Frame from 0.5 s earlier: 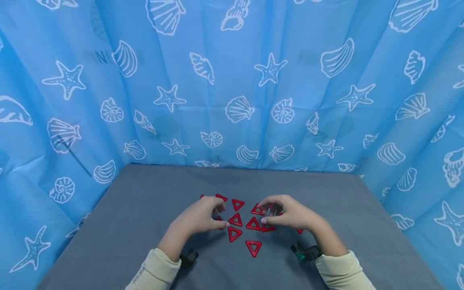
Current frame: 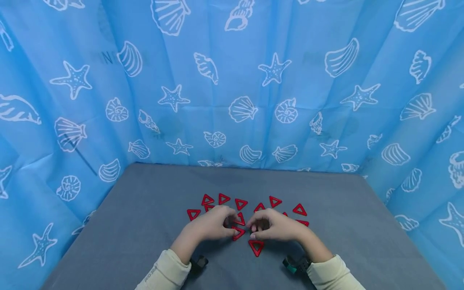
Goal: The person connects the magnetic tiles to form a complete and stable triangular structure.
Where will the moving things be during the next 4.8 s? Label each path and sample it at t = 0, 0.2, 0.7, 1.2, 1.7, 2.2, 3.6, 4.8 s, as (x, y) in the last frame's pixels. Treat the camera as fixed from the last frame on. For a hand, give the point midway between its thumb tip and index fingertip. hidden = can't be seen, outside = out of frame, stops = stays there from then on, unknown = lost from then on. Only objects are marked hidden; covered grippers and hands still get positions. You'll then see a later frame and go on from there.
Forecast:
red and yellow triangular magnetic tile: (256, 246) (256, 246) (257, 246) (252, 241) (250, 240) (248, 240) stops
left hand: (243, 230) (244, 232) (241, 236) (239, 238) (241, 241) (241, 241) (224, 224) (224, 227)
right hand: (254, 233) (257, 236) (263, 245) (259, 242) (257, 242) (256, 242) (251, 239) (251, 240)

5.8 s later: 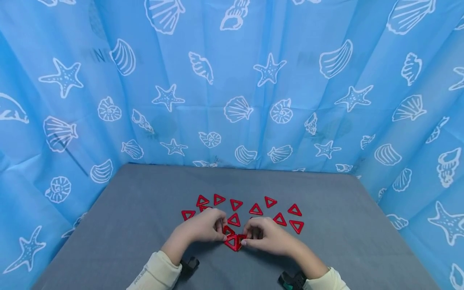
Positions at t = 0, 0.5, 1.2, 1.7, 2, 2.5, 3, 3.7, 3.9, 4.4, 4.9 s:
red and yellow triangular magnetic tile: (228, 233) (230, 235) (233, 239) (234, 240) (234, 240) (233, 241) (231, 242) (231, 240) (230, 241) (230, 243) (231, 244)
left hand: (230, 236) (231, 238) (236, 243) (237, 243) (240, 241) (240, 242) (238, 245) stops
right hand: (247, 240) (246, 241) (243, 241) (243, 241) (243, 240) (243, 240) (247, 235) (272, 220) (271, 223) (268, 227) (266, 234)

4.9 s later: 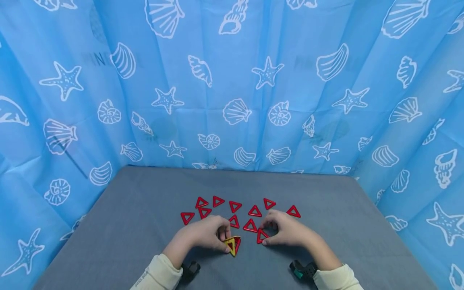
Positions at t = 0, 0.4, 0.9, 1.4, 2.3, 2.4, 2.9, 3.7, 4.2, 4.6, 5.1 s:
red and yellow triangular magnetic tile: (262, 236) (257, 244) (248, 246) (246, 247) (245, 245) stops
left hand: (233, 246) (233, 247) (234, 248) (234, 249) (234, 249) (234, 249) (235, 248) (235, 250) (232, 248) (234, 242) (239, 223)
right hand: (265, 236) (260, 243) (251, 245) (252, 247) (251, 244) (250, 244) (246, 244) (246, 244) (247, 238) (249, 234) (252, 221)

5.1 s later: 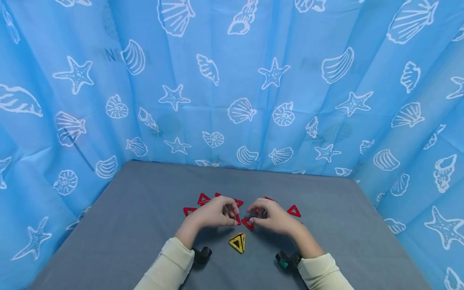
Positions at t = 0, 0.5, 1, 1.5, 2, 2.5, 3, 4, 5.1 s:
red and yellow triangular magnetic tile: (248, 223) (249, 223) (249, 223) (248, 222) (247, 223) (246, 222) (242, 219) (239, 219) (238, 217)

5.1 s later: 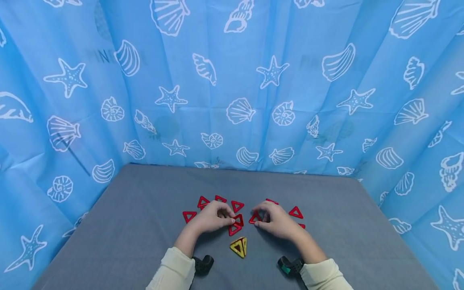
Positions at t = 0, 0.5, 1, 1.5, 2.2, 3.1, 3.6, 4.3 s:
red and yellow triangular magnetic tile: (254, 219) (250, 223) (249, 226) (248, 226) (248, 225) (245, 223) stops
right hand: (258, 218) (254, 221) (255, 226) (256, 229) (254, 224) (251, 221) stops

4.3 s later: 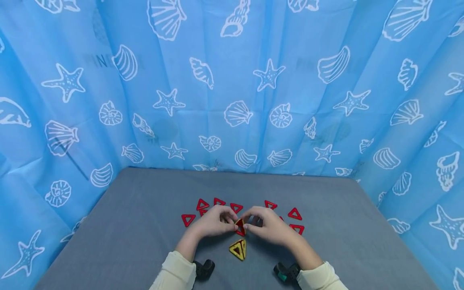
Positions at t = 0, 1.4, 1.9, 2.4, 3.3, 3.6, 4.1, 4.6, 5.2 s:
red and yellow triangular magnetic tile: hidden hidden (280, 224) (280, 223) (270, 225) (263, 228) (253, 229) stops
right hand: (247, 223) (265, 219) (280, 219) (286, 225) (275, 227) (267, 229) (258, 230) (261, 232) (256, 227)

